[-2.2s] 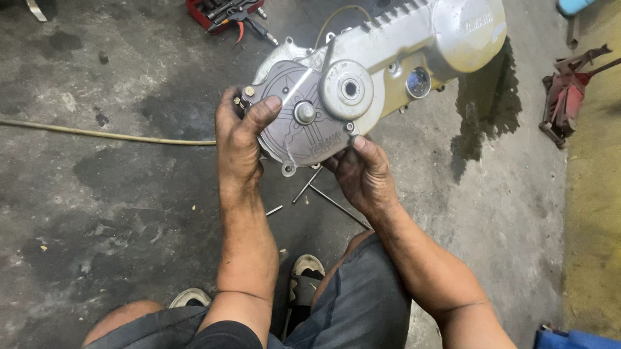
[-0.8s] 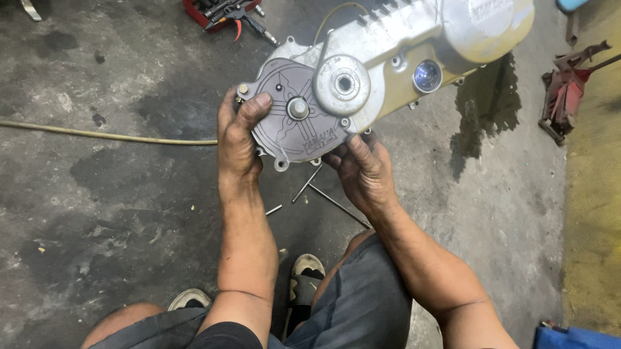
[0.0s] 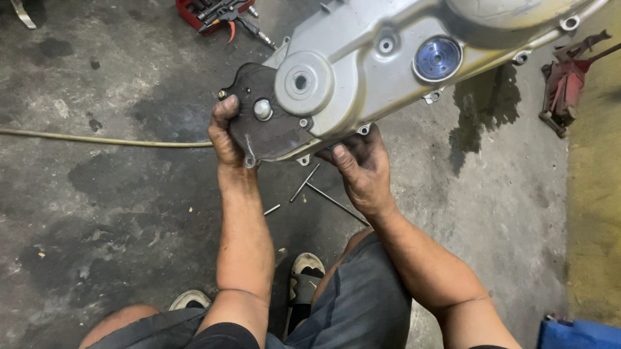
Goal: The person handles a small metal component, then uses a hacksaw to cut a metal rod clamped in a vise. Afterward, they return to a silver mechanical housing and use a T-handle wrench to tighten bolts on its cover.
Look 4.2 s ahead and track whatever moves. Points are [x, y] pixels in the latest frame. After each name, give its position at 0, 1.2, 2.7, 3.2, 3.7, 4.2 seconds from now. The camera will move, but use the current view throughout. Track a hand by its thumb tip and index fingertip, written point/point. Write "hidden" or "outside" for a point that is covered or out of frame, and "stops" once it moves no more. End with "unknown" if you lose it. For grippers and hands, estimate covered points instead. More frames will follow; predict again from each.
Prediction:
silver transmission housing: [388, 60] [361, 72] [249, 126] [269, 95] stops
small metal bolt: [222, 95] [221, 93] hidden [215, 89] outside outside
left hand: [230, 100]/[246, 88] [240, 99]/[242, 80] [183, 166]/[191, 172] [212, 84]/[206, 86] outside outside
right hand: [339, 148]/[349, 114] [327, 143]/[324, 113] [248, 163]/[241, 163] [276, 135]/[283, 130] outside outside

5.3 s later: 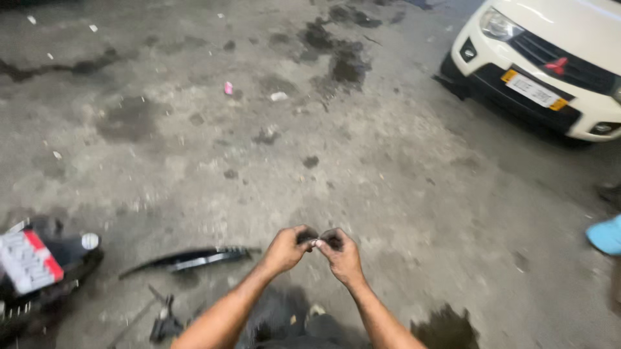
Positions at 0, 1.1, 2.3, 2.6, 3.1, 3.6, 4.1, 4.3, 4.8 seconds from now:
small metal bolt: [316, 240] [311, 17] outside outside outside outside outside outside outside
left hand: [315, 244]/[316, 239] [308, 18]/[306, 27] outside outside outside outside outside outside outside
right hand: [319, 240]/[322, 239] [314, 10]/[314, 11] outside outside outside outside outside outside outside

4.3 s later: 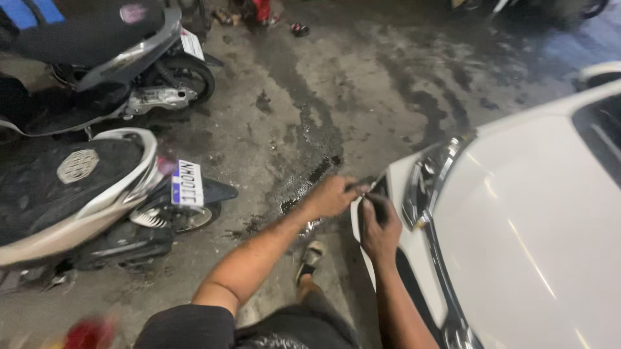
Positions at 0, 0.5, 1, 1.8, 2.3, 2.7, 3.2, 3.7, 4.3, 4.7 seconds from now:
small metal bolt: [366, 194] [295, 26] outside outside outside outside outside outside outside outside
left hand: [366, 191]/[364, 187] [245, 45]/[233, 48] outside outside outside outside outside outside outside outside
right hand: [367, 204]/[367, 198] [295, 29]/[298, 26] outside outside outside outside outside outside outside outside

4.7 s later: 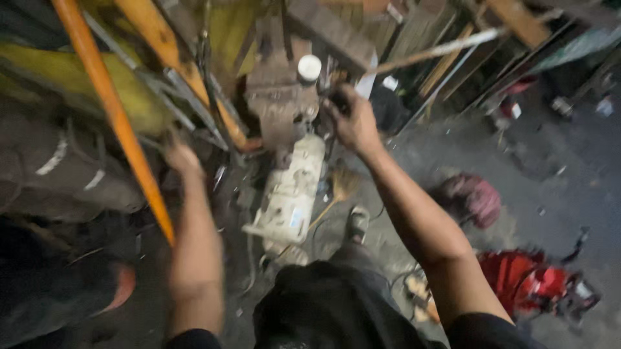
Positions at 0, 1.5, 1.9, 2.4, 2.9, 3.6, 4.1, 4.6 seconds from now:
small metal bolt: [323, 98] [313, 76] [308, 84] [302, 87] [301, 88] [299, 89] stops
metal vise handle: hidden [265, 174] [309, 165] [308, 163] [264, 171] [306, 163] [291, 175] [285, 177]
left hand: [173, 123]/[183, 125] [267, 165]/[265, 167] [351, 187]/[352, 154] [344, 166]/[346, 158] [269, 178]/[266, 171] [359, 183]/[357, 158] [311, 192]/[310, 189] [303, 190]/[290, 178]
right hand: [324, 104]/[332, 102] [316, 86]/[317, 75] [309, 93]/[311, 85] [304, 91]/[306, 86] [305, 94]/[304, 87] [305, 92]/[304, 89] stops

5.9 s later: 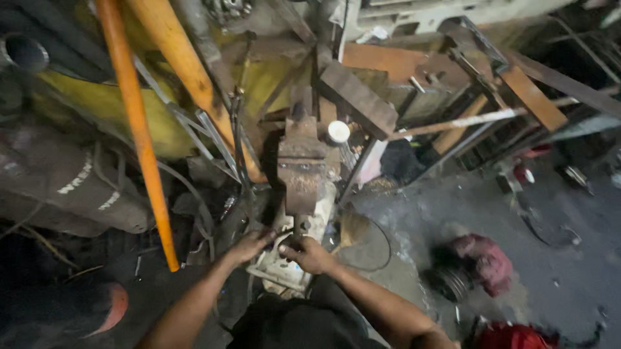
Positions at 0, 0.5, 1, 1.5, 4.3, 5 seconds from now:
metal vise handle: [282, 236] [274, 232] [270, 232] [266, 236] stops
blue hacksaw: hidden hidden hidden hidden [363, 213] [346, 213]
left hand: [272, 235]/[274, 238] [273, 237]/[266, 246] [254, 241]/[237, 247] [214, 208]/[209, 195] unknown
right hand: [281, 249]/[282, 249] [282, 230]/[277, 249] [275, 237]/[270, 238] [364, 193]/[366, 186] [342, 287]/[355, 270] [330, 317]/[338, 313]

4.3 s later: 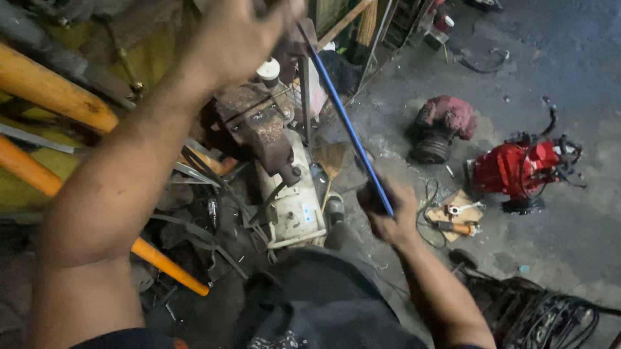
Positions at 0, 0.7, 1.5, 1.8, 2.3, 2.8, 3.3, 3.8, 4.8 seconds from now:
blue hacksaw: [342, 121] [326, 135] [323, 148] [327, 157] [315, 143] [282, 87] [303, 116] [304, 118] [305, 121]
right hand: [364, 195]/[365, 175] [367, 227]/[371, 221] [360, 251]/[362, 236] [366, 262]/[369, 250] [349, 244]/[350, 231] [314, 185]/[313, 149] [333, 205]/[330, 188] [332, 206]/[329, 183] [336, 204]/[332, 180]

